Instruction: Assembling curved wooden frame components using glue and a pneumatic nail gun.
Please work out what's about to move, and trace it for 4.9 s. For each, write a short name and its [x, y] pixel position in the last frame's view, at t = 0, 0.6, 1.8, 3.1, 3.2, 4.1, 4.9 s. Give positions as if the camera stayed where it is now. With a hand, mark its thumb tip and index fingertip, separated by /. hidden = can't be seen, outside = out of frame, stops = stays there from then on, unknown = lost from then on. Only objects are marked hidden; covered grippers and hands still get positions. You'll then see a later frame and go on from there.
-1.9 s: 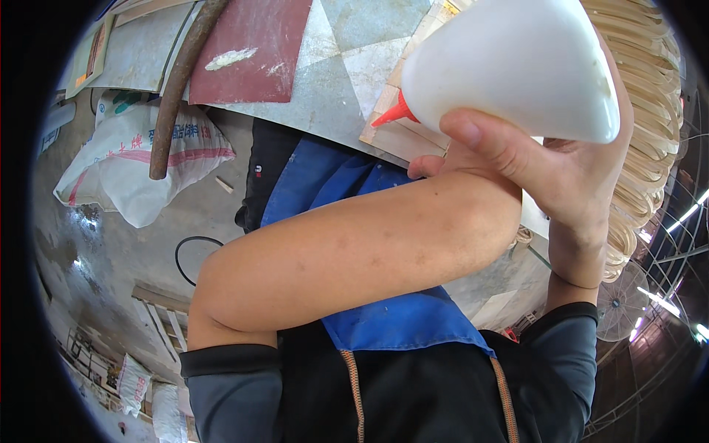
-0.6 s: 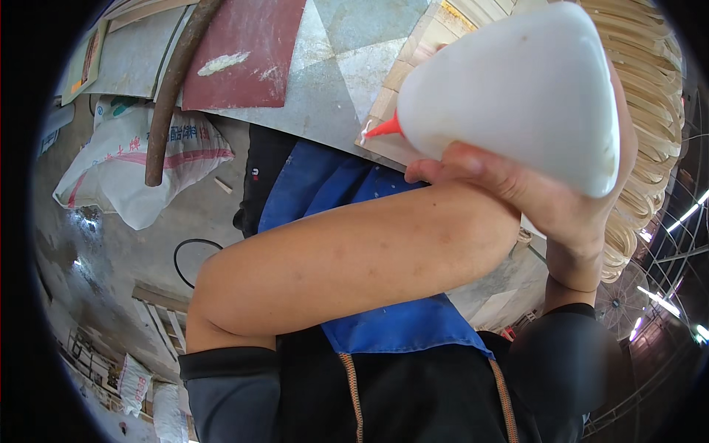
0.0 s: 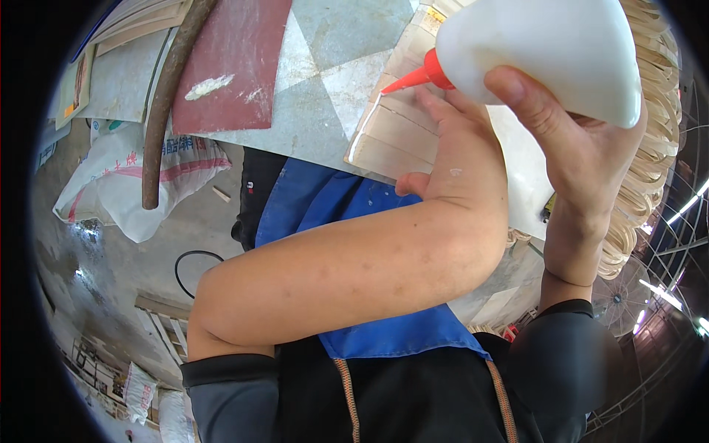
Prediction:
white glue bottle with red nozzle: [532, 55] [546, 15] outside outside outside outside [561, 39]
left hand: [412, 172]/[437, 120] [429, 146]/[440, 100] [410, 154]/[438, 103] [424, 146]/[438, 104] stops
right hand: [482, 76]/[542, 5] [509, 13]/outside outside outside outside outside [568, 33]/[552, 42]

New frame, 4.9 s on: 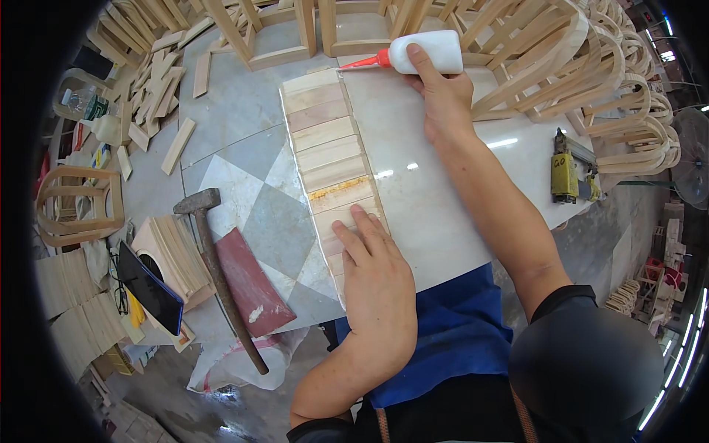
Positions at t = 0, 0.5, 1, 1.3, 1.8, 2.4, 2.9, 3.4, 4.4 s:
white glue bottle with red nozzle: [421, 53] [420, 55] [422, 64] [419, 54] [423, 65] [430, 78] [434, 92] [442, 110] [459, 158]
right hand: [413, 49]/[424, 59] [411, 52]/[421, 61] [413, 62]/[424, 67] [410, 52]/[422, 60] [415, 63]/[427, 68] [421, 77]/[428, 79] [425, 92]/[436, 91] [434, 109]/[441, 107] [452, 163]/[452, 152]

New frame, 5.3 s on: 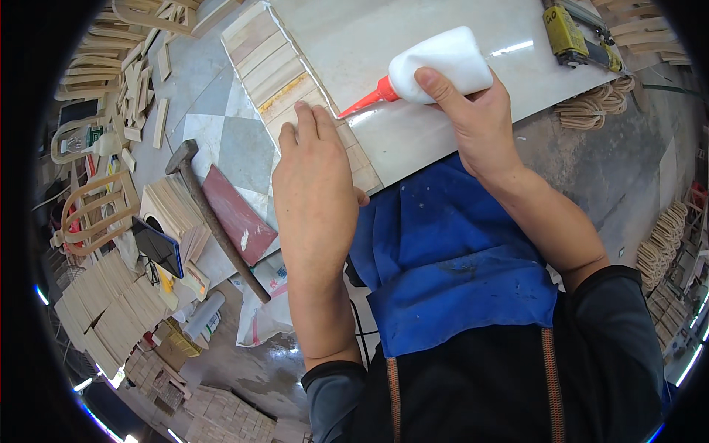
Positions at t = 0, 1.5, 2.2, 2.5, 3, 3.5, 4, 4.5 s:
white glue bottle with red nozzle: [435, 68] [493, 147] [171, 112] [210, 28] [178, 63] stops
short wooden slat: [364, 184] [364, 184] [360, 182] [359, 181] [357, 180] [411, 176] [423, 180] [449, 180]
left hand: [341, 198]/[319, 115] [339, 193]/[315, 114] [349, 203]/[347, 176] [388, 176]/[390, 153] [338, 199]/[337, 181] [378, 186]/[383, 168] [390, 194]/[395, 175] [410, 190]/[421, 169]
right hand: [418, 76]/[435, 66] [481, 160]/[478, 132] [180, 83]/[173, 106] [226, 19]/[208, 37] [553, 59]/[546, 47] unknown

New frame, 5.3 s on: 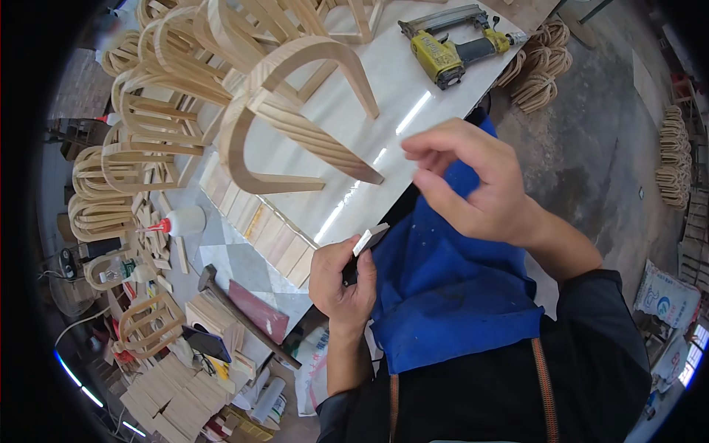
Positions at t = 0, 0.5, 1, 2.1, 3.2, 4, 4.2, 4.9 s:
short wooden slat: [371, 238] [424, 184] [384, 174] [370, 181] [366, 188] [361, 161] [363, 159] [369, 180]
four-legged arched wooden frame: [282, 111] [282, 111] [264, 143] [267, 154] [262, 146] [258, 144] [259, 145] [253, 135]
left hand: [366, 253]/[358, 239] [384, 211]/[372, 197] [368, 199]/[357, 182] [371, 199]/[358, 175] [358, 205]/[350, 179] [362, 200]/[353, 175] [364, 197]/[356, 174] [370, 195]/[359, 174]
right hand: [411, 190]/[399, 156] [442, 183]/[428, 169] [400, 155]/[392, 150] [388, 162]/[387, 161] [382, 165]/[383, 171] [414, 126]/[411, 114] [434, 117]/[429, 101] [378, 156]/[365, 155]

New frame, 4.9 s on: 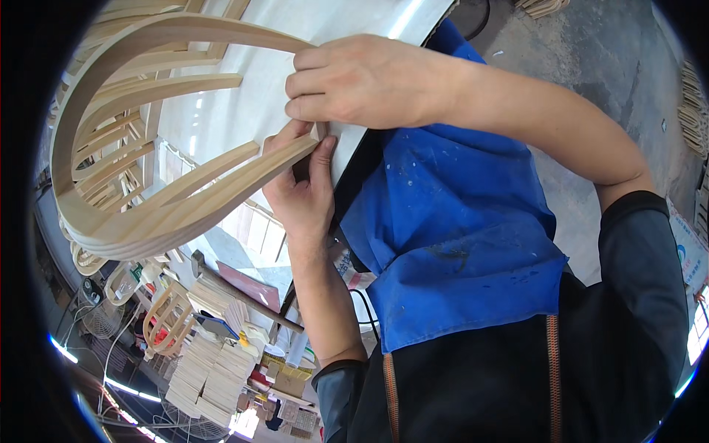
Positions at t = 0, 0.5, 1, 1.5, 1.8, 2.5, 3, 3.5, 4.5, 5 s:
short wooden slat: [321, 127] [343, 75] [322, 115] [317, 134] [318, 132] [316, 141] [317, 135] [319, 136] [314, 144] [312, 60]
four-legged arched wooden frame: [144, 150] [147, 163] [153, 166] [155, 184] [158, 188] [163, 191] [160, 173] [162, 168] [164, 155] [147, 164]
left hand: [329, 143]/[308, 122] [331, 145]/[299, 122] [329, 147]/[295, 123] [330, 147]/[304, 125] [330, 144]/[306, 127] [325, 151]/[303, 129] [323, 152]/[299, 126] [324, 155]/[301, 127] [316, 160]/[295, 134] [313, 161]/[298, 137]
right hand: [323, 95]/[304, 99] [357, 71]/[338, 65] [334, 73]/[340, 68] [327, 104]/[338, 99] [329, 109]/[336, 103] [319, 116]/[319, 111] [313, 113]/[313, 110] [313, 111]/[316, 110] [314, 111]/[320, 111] [321, 115]/[311, 117]

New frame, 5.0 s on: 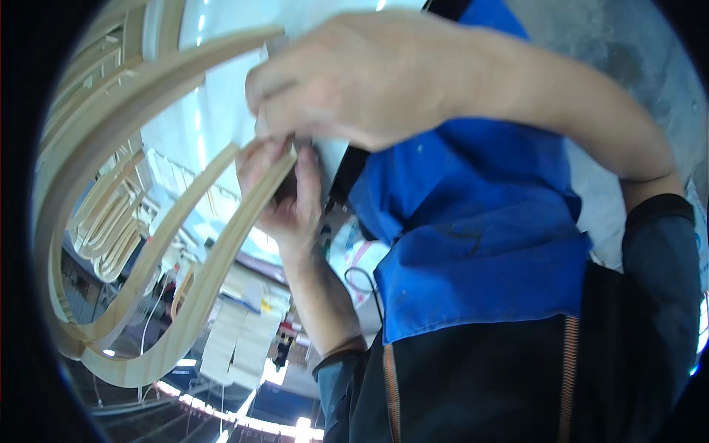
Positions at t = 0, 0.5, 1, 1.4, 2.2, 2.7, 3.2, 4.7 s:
short wooden slat: [282, 47] [297, 92] [292, 103] [296, 87] [288, 93] [291, 93] [291, 91] [293, 105]
four-legged arched wooden frame: [133, 216] [140, 210] [139, 219] [143, 217] [149, 219] [150, 226] [154, 226] [131, 206]
yellow pneumatic nail gun: hidden outside outside [441, 117] [422, 132] [416, 127] [414, 129] [431, 38]
left hand: [305, 158]/[282, 140] [316, 147]/[297, 128] [321, 139]/[302, 122] [315, 142]/[295, 122] [310, 148]/[284, 129] [313, 147]/[287, 126] [315, 145]/[293, 124] [237, 143]/[240, 106]

